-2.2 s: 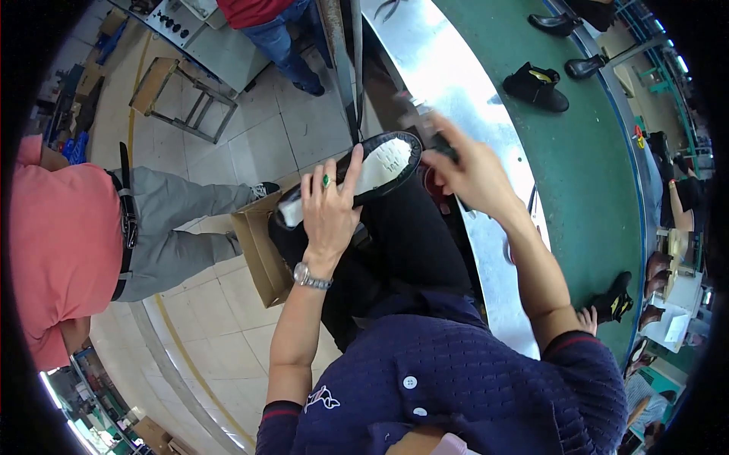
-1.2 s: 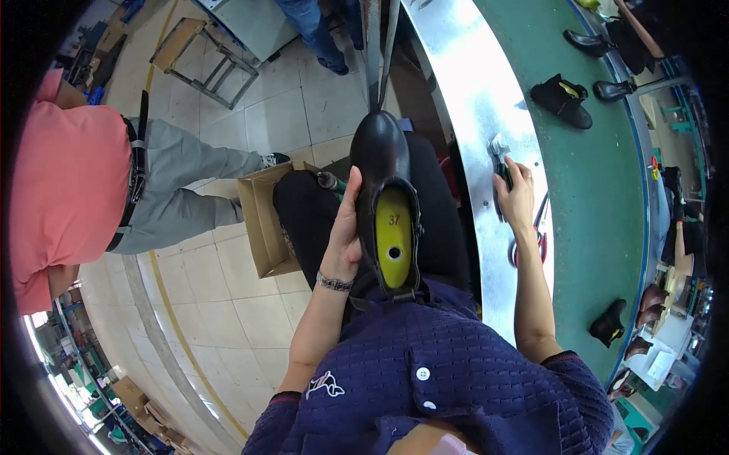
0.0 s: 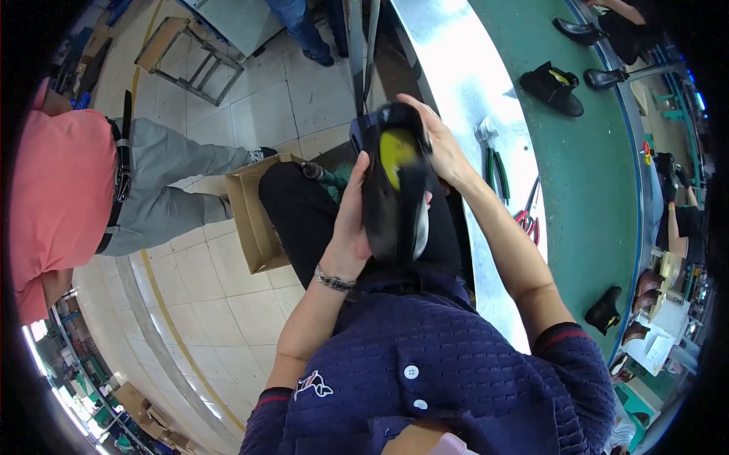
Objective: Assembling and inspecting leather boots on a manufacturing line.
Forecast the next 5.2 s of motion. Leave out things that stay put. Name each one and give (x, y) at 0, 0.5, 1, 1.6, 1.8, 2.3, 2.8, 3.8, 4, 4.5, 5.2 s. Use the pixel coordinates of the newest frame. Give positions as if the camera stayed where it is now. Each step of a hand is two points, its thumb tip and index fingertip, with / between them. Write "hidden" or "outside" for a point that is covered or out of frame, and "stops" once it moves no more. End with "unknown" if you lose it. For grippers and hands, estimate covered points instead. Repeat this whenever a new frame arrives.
black leather ankle boot: (395, 184) (388, 168) (353, 238) (358, 231) (360, 228) (352, 242) (333, 243) (335, 244) (337, 254) (338, 248) (346, 244)
green-handled lasting pliers: (492, 157) (492, 157) (492, 157) (487, 153) (492, 153) (414, 258) (398, 263) (388, 269) (391, 270) (395, 270) (398, 266)
left hand: (360, 159)/(412, 164) (356, 198)/(401, 222) (339, 198)/(358, 186) (346, 194)/(356, 187) (355, 194)/(358, 186) (357, 213)/(361, 200) (348, 212)/(358, 205) (337, 201)/(354, 200) (346, 215)/(358, 213) (347, 205)/(358, 215) (340, 194)/(352, 206)
right hand: (411, 106)/(400, 102) (397, 135)/(367, 146) (381, 202)/(382, 202) (476, 149)/(494, 135) (484, 146)/(506, 130) (400, 254)/(400, 257) (373, 264)/(418, 287) (365, 253)/(397, 286) (364, 261)/(411, 288) (363, 263)/(411, 291) (369, 262)/(409, 285)

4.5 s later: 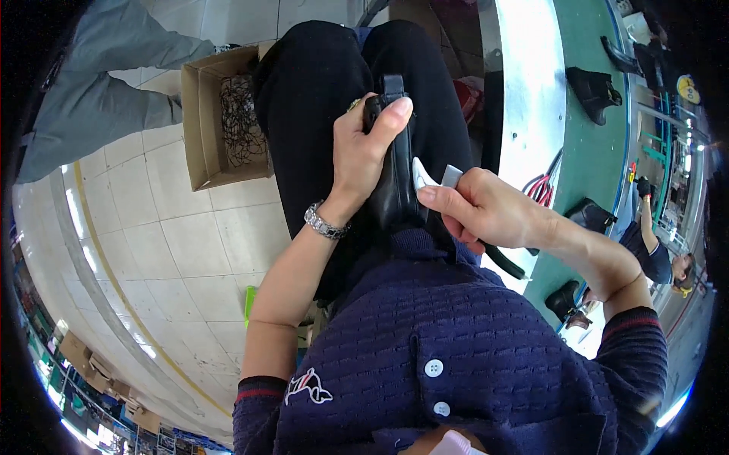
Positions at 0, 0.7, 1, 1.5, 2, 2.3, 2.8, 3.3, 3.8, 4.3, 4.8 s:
black leather ankle boot: (394, 162) (394, 155) (397, 163) (411, 142) (475, 120) (622, 55) (603, 130) (597, 186) (595, 197) stops
black leather ankle boot: (593, 92) (593, 92) (593, 92) (593, 92) (593, 92) (593, 92) (593, 92) (593, 92) (601, 117) (597, 74) (541, 87)
green-handled lasting pliers: (458, 210) (450, 206) (480, 185) (529, 143) stops
left hand: (404, 103)/(401, 123) (390, 85)/(393, 109) (390, 102)/(396, 111) (382, 101)/(387, 92) (438, 54)/(430, 51) unknown
right hand: (416, 192)/(468, 241) (415, 192)/(449, 231) (458, 168)/(463, 204) (497, 141)/(502, 119) (438, 199)/(481, 124) (522, 120)/(598, 70) (601, 175)/(568, 90) (580, 185)/(582, 201) (584, 77)/(589, 86) (610, 125)/(616, 116) (559, 62)/(545, 22)

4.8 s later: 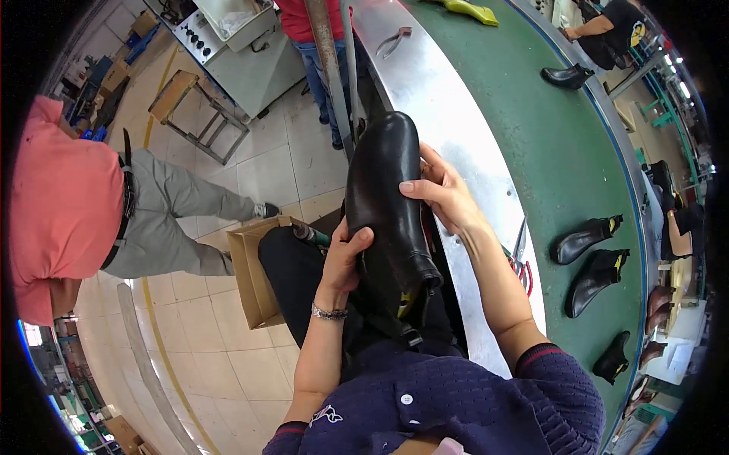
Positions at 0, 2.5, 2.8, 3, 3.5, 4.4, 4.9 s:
black leather ankle boot: (391, 216) (502, 156) (502, 156) (502, 156) (465, 149) (457, 113) (451, 117)
left hand: (363, 225)/(372, 207) (574, 198)/(568, 206) (370, 225)/(372, 226) (336, 229)/(339, 225) (376, 214)/(379, 209) (421, 138)/(408, 123) (377, 192)/(370, 180)
right hand: (406, 180)/(402, 143) (548, 242)/(542, 241) (571, 254)/(566, 253) (553, 226)/(547, 223) (491, 146)/(509, 151) (479, 94)/(484, 103) (497, 85)/(505, 85)

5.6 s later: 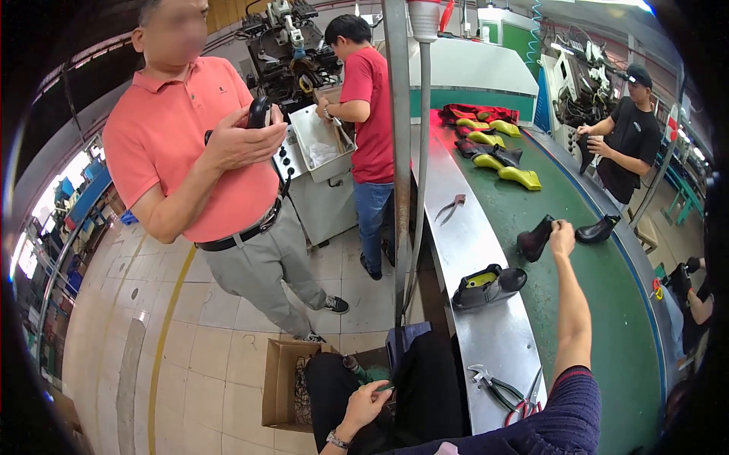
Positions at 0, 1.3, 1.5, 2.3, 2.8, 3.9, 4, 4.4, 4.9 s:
black leather ankle boot: (536, 239) (379, 408) (386, 413) (388, 398) (376, 395) (384, 388) (386, 381) (405, 365) (414, 362)
left hand: (391, 392)/(387, 382) (395, 433)/(371, 383) (397, 436)/(376, 388) (401, 432)/(380, 387) (372, 376)/(373, 366) (386, 376)/(383, 365) (391, 372)/(382, 354) (390, 373)/(376, 360) (388, 364)/(383, 356)
right hand: (555, 222)/(557, 223) (374, 358)/(370, 355) (380, 367)/(376, 364) (392, 355)/(384, 346) (398, 373)/(394, 366) (405, 383)/(403, 370) (399, 380)/(403, 367) (412, 373)/(410, 363) (420, 372)/(418, 363)

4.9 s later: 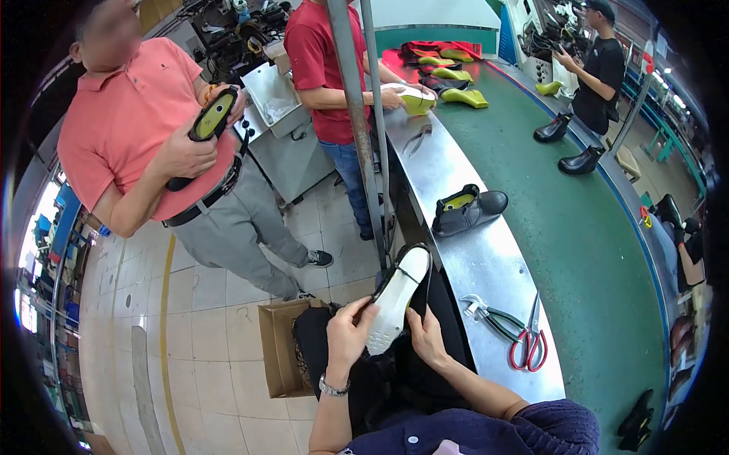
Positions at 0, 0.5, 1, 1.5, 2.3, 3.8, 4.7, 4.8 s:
black leather ankle boot: (399, 298) (405, 285) (419, 276) (401, 285) (417, 281) (337, 336) stops
green-handled lasting pliers: (492, 316) (492, 316) (492, 316) (492, 316) (492, 316) (357, 328) (349, 337) (347, 339)
left hand: (373, 305)/(367, 297) (360, 294)/(356, 289) (374, 286)/(370, 275) (400, 315)/(386, 288) (419, 326)/(401, 292) (346, 368)/(328, 349) (359, 376)/(336, 347) (360, 377)/(337, 347)
right hand: (410, 310)/(407, 302) (412, 308)/(415, 292) (430, 294)/(427, 281) (434, 298)/(434, 277) (419, 313)/(421, 311) (377, 324)/(330, 343) (360, 343)/(322, 360) (355, 342)/(321, 363)

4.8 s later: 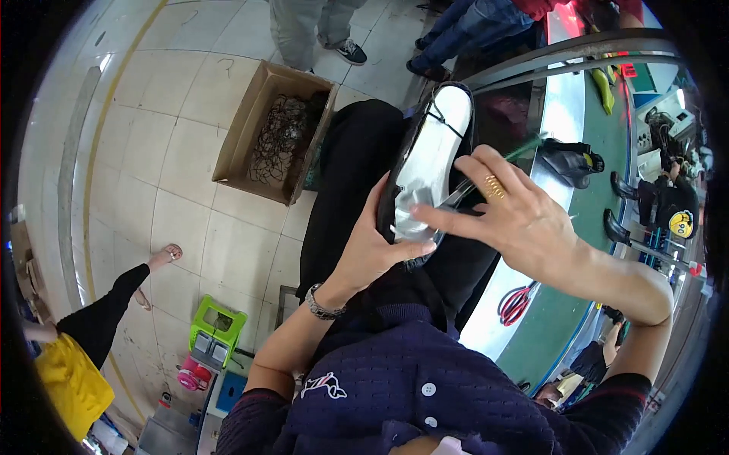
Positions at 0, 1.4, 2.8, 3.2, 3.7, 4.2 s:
green-handled lasting pliers: (461, 191) (493, 219) (498, 136) (492, 144) (509, 132) (517, 79)
left hand: (435, 247)/(398, 176) (416, 231)/(381, 155) (436, 113)/(444, 97) (431, 119)/(444, 94) (443, 103)/(443, 88) (431, 111)/(436, 86)
right hand: (482, 208)/(420, 205) (502, 240)/(483, 193) (489, 153)/(473, 127) (480, 181)/(479, 134) (504, 182)/(494, 127) (496, 136)/(512, 62)

